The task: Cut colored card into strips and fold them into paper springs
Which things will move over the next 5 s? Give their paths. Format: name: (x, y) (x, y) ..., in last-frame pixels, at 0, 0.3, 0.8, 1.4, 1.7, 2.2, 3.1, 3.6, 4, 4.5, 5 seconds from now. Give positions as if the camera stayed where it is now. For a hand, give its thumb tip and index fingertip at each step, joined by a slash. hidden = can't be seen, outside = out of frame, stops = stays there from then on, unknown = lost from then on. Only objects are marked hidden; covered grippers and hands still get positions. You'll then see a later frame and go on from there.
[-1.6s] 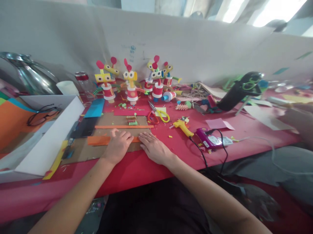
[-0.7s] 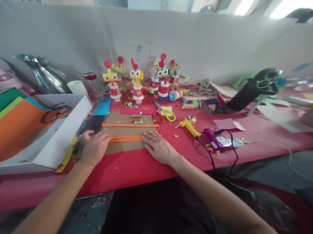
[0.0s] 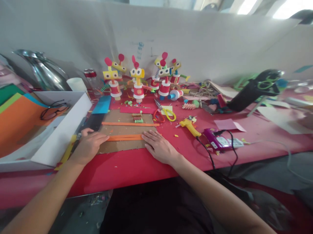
folded orange card strip: (128, 138) (128, 138) (129, 138) (128, 137) (128, 137) (130, 138) (128, 138) (126, 137) (129, 137) (125, 134) (123, 134)
left hand: (102, 139)/(110, 139) (101, 143)/(110, 139) (114, 146)/(112, 135) (116, 147)/(117, 137) (117, 147)/(117, 136) (134, 135)/(136, 138) (142, 136)/(143, 137) (142, 138)/(144, 139) (144, 138)/(144, 140) (146, 126)/(146, 131) (148, 125)/(145, 128)

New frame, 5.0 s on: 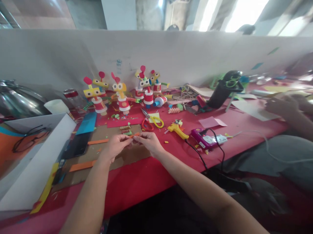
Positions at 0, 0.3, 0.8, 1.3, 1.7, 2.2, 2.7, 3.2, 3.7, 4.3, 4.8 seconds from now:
folded orange card strip: (110, 153) (118, 150) (120, 155) (119, 157) (122, 152) (126, 149) stops
left hand: (135, 138)/(134, 141) (135, 139)/(132, 143) (138, 141)/(134, 146) (135, 146)/(132, 150) (127, 151)/(129, 151) (122, 150)/(126, 147) (122, 151)/(127, 150) (111, 156)/(117, 153) (104, 158)/(112, 153) (99, 159)/(107, 155) (97, 159)/(106, 154)
right hand: (133, 136)/(133, 139) (137, 133)/(138, 137) (136, 135)/(138, 137) (138, 135)/(141, 137) (143, 133)/(144, 134) (146, 139)/(148, 137) (147, 142)/(148, 140) (147, 142)/(149, 140) (147, 143)/(149, 141) (145, 143)/(140, 143) (134, 150)/(130, 151)

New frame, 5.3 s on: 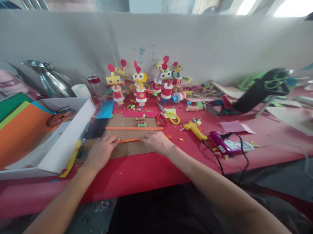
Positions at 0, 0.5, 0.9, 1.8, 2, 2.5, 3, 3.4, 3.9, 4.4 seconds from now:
folded orange card strip: (138, 140) (138, 140) (137, 140) (141, 139) (140, 138) (139, 135) (136, 141) (133, 145) stops
left hand: (113, 145)/(120, 141) (109, 146)/(117, 141) (114, 152)/(116, 141) (134, 141)/(133, 141) (150, 137)/(149, 136) (147, 130)/(146, 136) (151, 136)/(146, 140) (150, 137)/(147, 140) (151, 138)/(147, 142) (147, 138)/(149, 140)
right hand: (148, 141)/(142, 141) (148, 141)/(141, 139) (153, 141)/(145, 139) (168, 138)/(162, 138) (170, 138)/(162, 135) (162, 124)/(163, 120) (154, 129)/(153, 131) (155, 129)/(155, 130) (157, 129)/(156, 130) (163, 126)/(161, 125)

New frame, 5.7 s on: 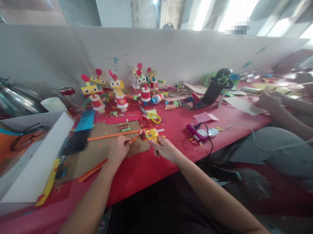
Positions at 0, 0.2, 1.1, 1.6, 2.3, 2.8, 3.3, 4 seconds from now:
yellow hot glue gun: (152, 136) (149, 136) (154, 132) (152, 132) (164, 128) (163, 132) (150, 137) (165, 125)
right hand: (148, 139)/(152, 146) (146, 140)/(151, 147) (151, 135)/(157, 141) (148, 137)/(156, 142) (167, 137)/(162, 131) (162, 133)/(159, 139) (147, 140)/(150, 148) (161, 129)/(158, 124)

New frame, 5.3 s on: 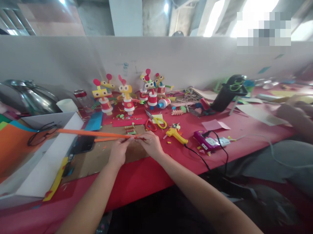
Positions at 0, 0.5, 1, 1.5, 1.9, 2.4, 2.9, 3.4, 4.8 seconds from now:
folded orange card strip: (105, 135) (104, 133) (117, 120) (141, 132) (142, 139) (138, 141) (135, 142) (135, 145) (132, 146)
yellow hot glue gun: (176, 134) (176, 134) (176, 134) (176, 134) (176, 134) (176, 134) (176, 134) (178, 132) (160, 137)
left hand: (134, 138)/(134, 136) (128, 135)/(126, 135) (127, 133)/(127, 135) (140, 145)/(137, 148) (136, 151)/(132, 154) (130, 148)/(130, 144) (131, 145)/(132, 145) (129, 149)/(131, 145) (129, 148)/(130, 146)
right hand: (136, 139)/(135, 140) (137, 138)/(138, 141) (139, 138)/(138, 146) (138, 138)/(141, 144) (145, 132)/(147, 138) (151, 128)/(153, 132) (166, 132)/(165, 127) (181, 137)/(180, 132) (157, 142)/(160, 142)

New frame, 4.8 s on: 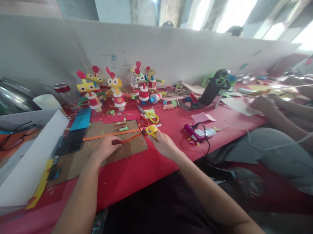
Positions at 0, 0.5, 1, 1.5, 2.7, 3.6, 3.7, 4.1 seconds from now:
folded orange card strip: (125, 142) (125, 142) (125, 143) (125, 143) (124, 143) (122, 131) stops
yellow hot glue gun: (152, 131) (161, 126) (152, 133) (143, 135) (147, 133) (174, 126) stops
left hand: (122, 145)/(123, 142) (122, 144)/(122, 143) (122, 145)/(122, 143) (122, 145)/(122, 143) (123, 145)/(123, 144) (116, 134)/(118, 136) (117, 133)/(119, 135) (115, 134)/(117, 136)
right hand: (150, 136)/(152, 136) (158, 130)/(160, 131) (151, 137)/(153, 137) (142, 140)/(144, 138) (146, 138)/(149, 136) (146, 131)/(145, 127) (125, 133)/(124, 131) (138, 120)/(138, 123)

